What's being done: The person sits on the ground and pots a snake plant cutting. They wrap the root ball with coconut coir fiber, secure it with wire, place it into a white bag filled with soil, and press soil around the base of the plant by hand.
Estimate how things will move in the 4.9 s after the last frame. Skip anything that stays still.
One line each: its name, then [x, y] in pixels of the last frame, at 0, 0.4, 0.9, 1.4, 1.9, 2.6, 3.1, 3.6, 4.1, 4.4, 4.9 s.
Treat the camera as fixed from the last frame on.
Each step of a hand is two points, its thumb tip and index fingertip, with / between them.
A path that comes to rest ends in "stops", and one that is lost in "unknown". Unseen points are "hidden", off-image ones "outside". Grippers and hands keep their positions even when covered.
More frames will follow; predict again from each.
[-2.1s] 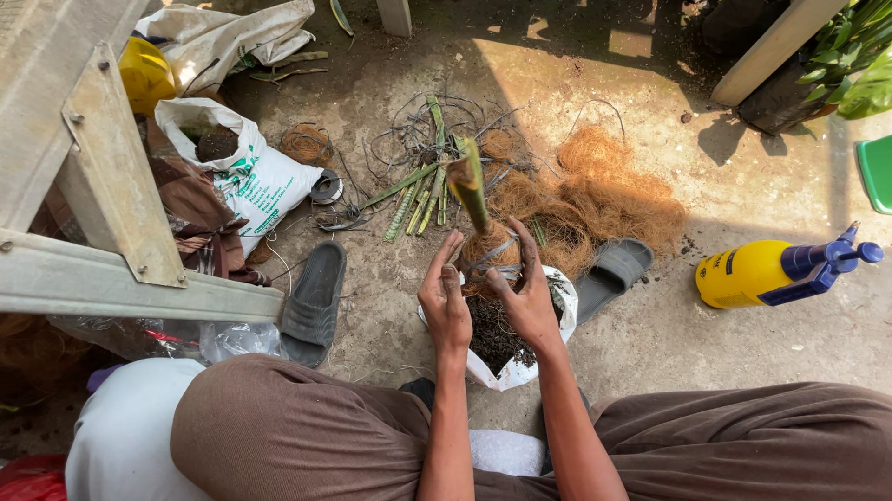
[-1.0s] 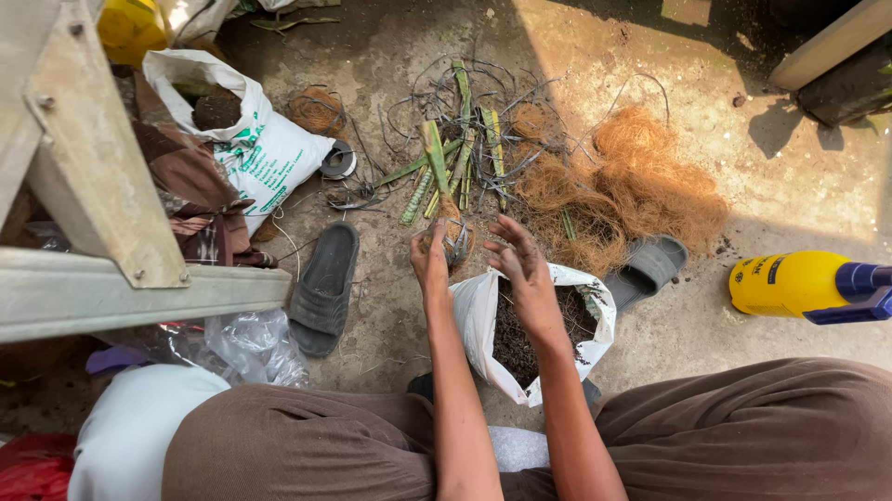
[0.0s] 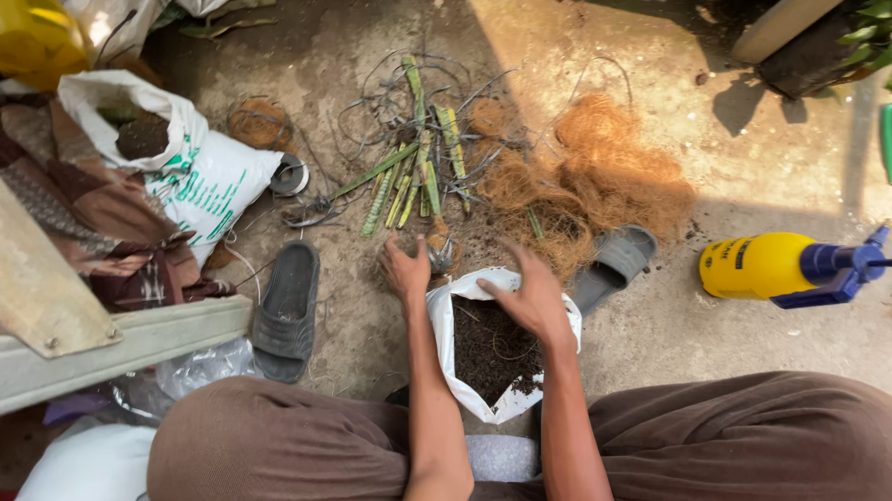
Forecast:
striped snake plant leaf cutting: [378, 202] [378, 202] [378, 202] [378, 202] [378, 202] [387, 201] [374, 218] [449, 247] [457, 190] [439, 200] [435, 182]
left hand: [421, 218]/[388, 220] [428, 253]/[444, 270] [421, 240]/[439, 244] [423, 231]/[427, 232] [412, 221]/[391, 215] [396, 215]/[393, 211] [375, 211]/[375, 206] [442, 246]/[435, 244] [475, 244]/[421, 209] [469, 261]/[460, 241] [474, 250]/[473, 225]
right hand: [476, 282]/[502, 240] [470, 282]/[489, 258] [504, 269]/[526, 262] [506, 262]/[530, 235] [487, 266]/[496, 240] [481, 281]/[487, 253] [473, 276]/[483, 246] [448, 275]/[456, 235] [460, 262]/[461, 257] [446, 268]/[447, 245] [474, 293]/[473, 255]

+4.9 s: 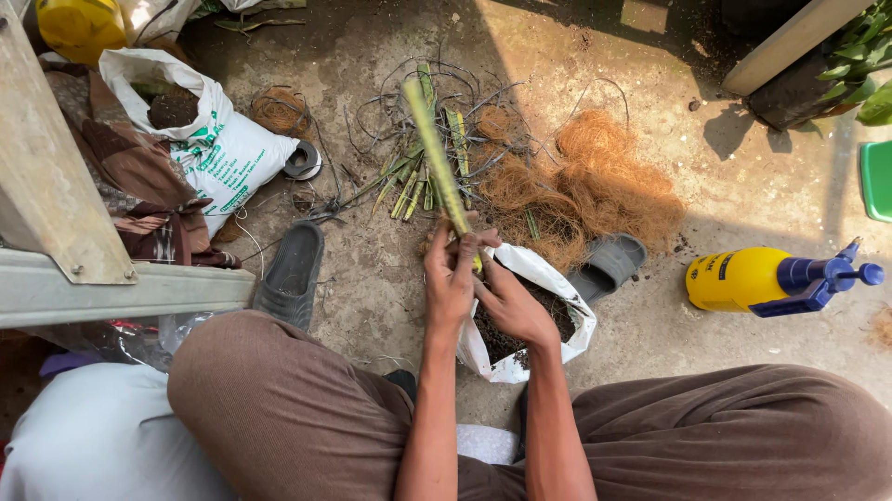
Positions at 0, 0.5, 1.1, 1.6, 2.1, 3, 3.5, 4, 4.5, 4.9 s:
striped snake plant leaf cutting: [440, 170] [526, 218] [518, 208] [536, 209] [541, 215] [538, 216] [536, 217] [525, 213] [529, 209] [520, 206]
left hand: [472, 233]/[473, 211] [528, 260]/[518, 249] [507, 256]/[495, 238] [520, 256]/[507, 239] [522, 259]/[509, 239] [520, 258]/[505, 236] [524, 256]/[506, 234] [515, 255]/[499, 233] [514, 252]/[500, 231] [506, 251]/[492, 230]
right hand: [469, 279]/[470, 246] [510, 291]/[512, 260] [491, 292]/[520, 260] [498, 280]/[511, 263] [503, 255]/[510, 271] [476, 266]/[486, 270] [475, 270]/[484, 270] [490, 270]/[497, 255] [495, 292]/[503, 282] [497, 283]/[499, 265]

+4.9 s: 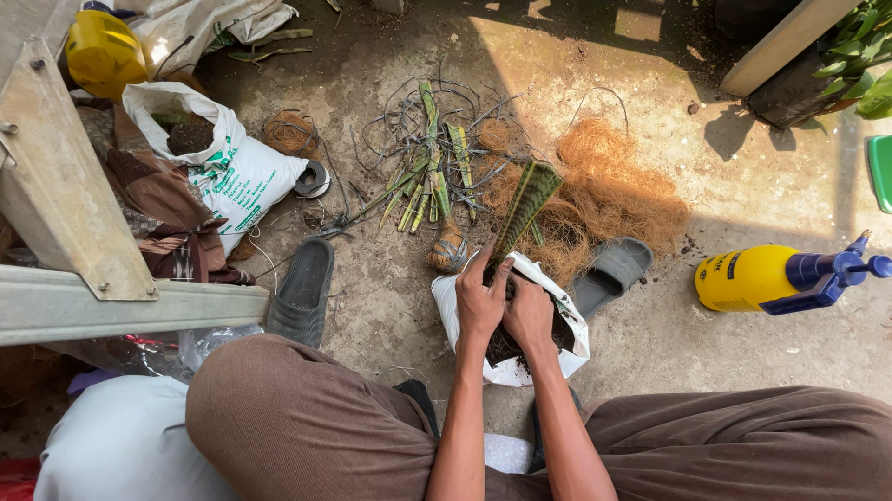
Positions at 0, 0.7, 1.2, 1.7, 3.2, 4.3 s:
striped snake plant leaf cutting: [523, 213] [530, 210] [531, 210] [497, 210] [515, 229] [522, 229]
left hand: [511, 257]/[497, 238] [517, 260]/[505, 241] [520, 261]/[515, 244] [506, 262]/[503, 249] [523, 281]/[524, 269] [532, 282]/[528, 265]
right hand: [504, 291]/[506, 273] [509, 273]/[512, 276] [517, 275]/[518, 276] [520, 263]/[517, 269] [501, 301]/[502, 287] [506, 294]/[513, 286]

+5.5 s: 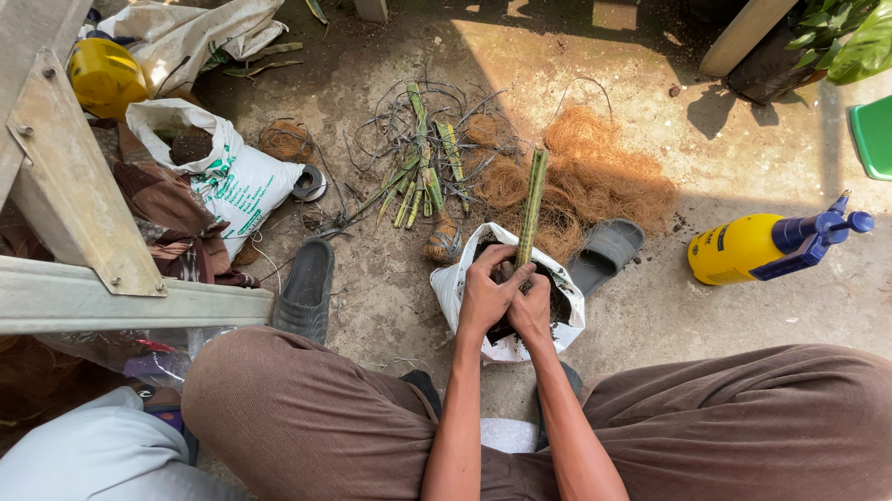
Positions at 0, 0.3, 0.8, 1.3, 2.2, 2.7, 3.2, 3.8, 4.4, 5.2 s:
striped snake plant leaf cutting: [531, 213] [579, 223] [533, 222] [529, 225] [512, 213] [494, 211] [475, 209] [468, 204] [496, 211] [473, 205]
left hand: [531, 267]/[520, 250] [496, 241]/[519, 228] [503, 248]/[531, 265] [512, 252]/[529, 281] [535, 262]/[533, 263] [522, 256]/[522, 274] [507, 248]/[506, 265] [505, 247]/[503, 263] [519, 253]/[509, 277] [509, 246]/[512, 259]
right hand: [506, 269]/[506, 277] [519, 260]/[511, 247] [503, 273]/[532, 237] [510, 285]/[505, 264] [530, 258]/[514, 256] [525, 270]/[526, 259] [501, 291]/[499, 263] [502, 284]/[500, 258] [492, 264]/[504, 269] [499, 268]/[502, 266]

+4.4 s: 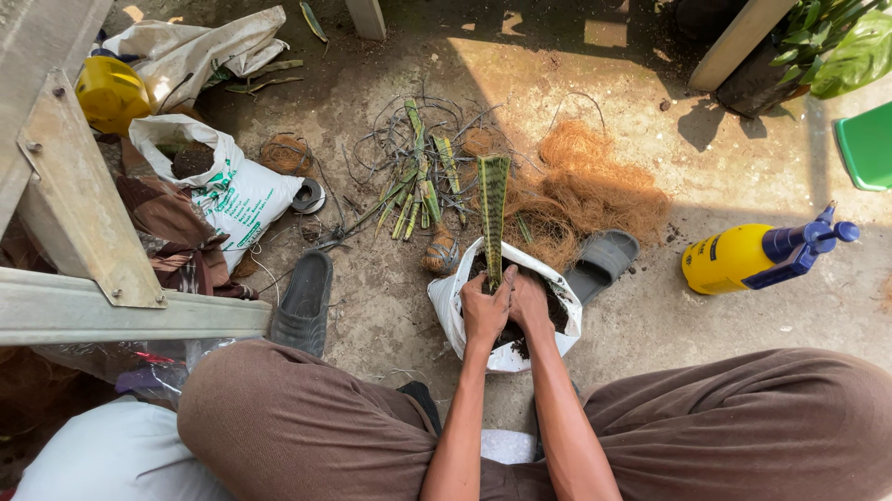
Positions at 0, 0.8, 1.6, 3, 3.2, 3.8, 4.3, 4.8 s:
striped snake plant leaf cutting: [492, 223] [470, 217] [474, 217] [480, 231] [483, 234] [491, 235] [501, 239] [494, 233]
left hand: [516, 264]/[506, 287] [506, 257]/[509, 270] [505, 257]/[503, 254] [517, 268]/[520, 267] [523, 275]/[527, 278] [522, 276]/[526, 288] [539, 285]/[537, 286] [524, 277]/[526, 297]
right hand: [489, 274]/[501, 280] [496, 279]/[499, 277] [504, 271]/[496, 261] [525, 278]/[520, 255] [526, 278]/[517, 260] [532, 276]/[509, 262] [559, 284]/[515, 272] [541, 274]/[510, 258]

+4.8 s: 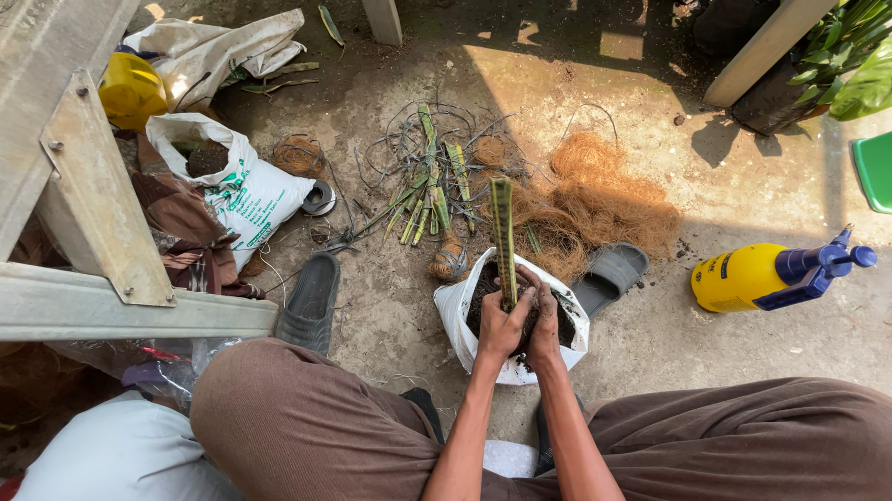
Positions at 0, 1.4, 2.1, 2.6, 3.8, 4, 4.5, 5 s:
striped snake plant leaf cutting: [503, 242] [503, 250] [507, 252] [511, 243] [499, 243] [496, 243] [471, 241] [494, 246]
left hand: [531, 288]/[533, 308] [553, 300]/[550, 293] [542, 291]/[545, 294] [544, 290]/[543, 288] [543, 287]/[542, 287] [541, 286]/[539, 288] [524, 283]/[528, 276] [541, 294]/[543, 283]
right hand: [549, 286]/[517, 268] [563, 280]/[553, 262] [555, 279]/[527, 278] [557, 277]/[529, 276] [558, 278]/[524, 279] [553, 278]/[520, 278] [553, 281]/[527, 267] [548, 284]/[534, 267]

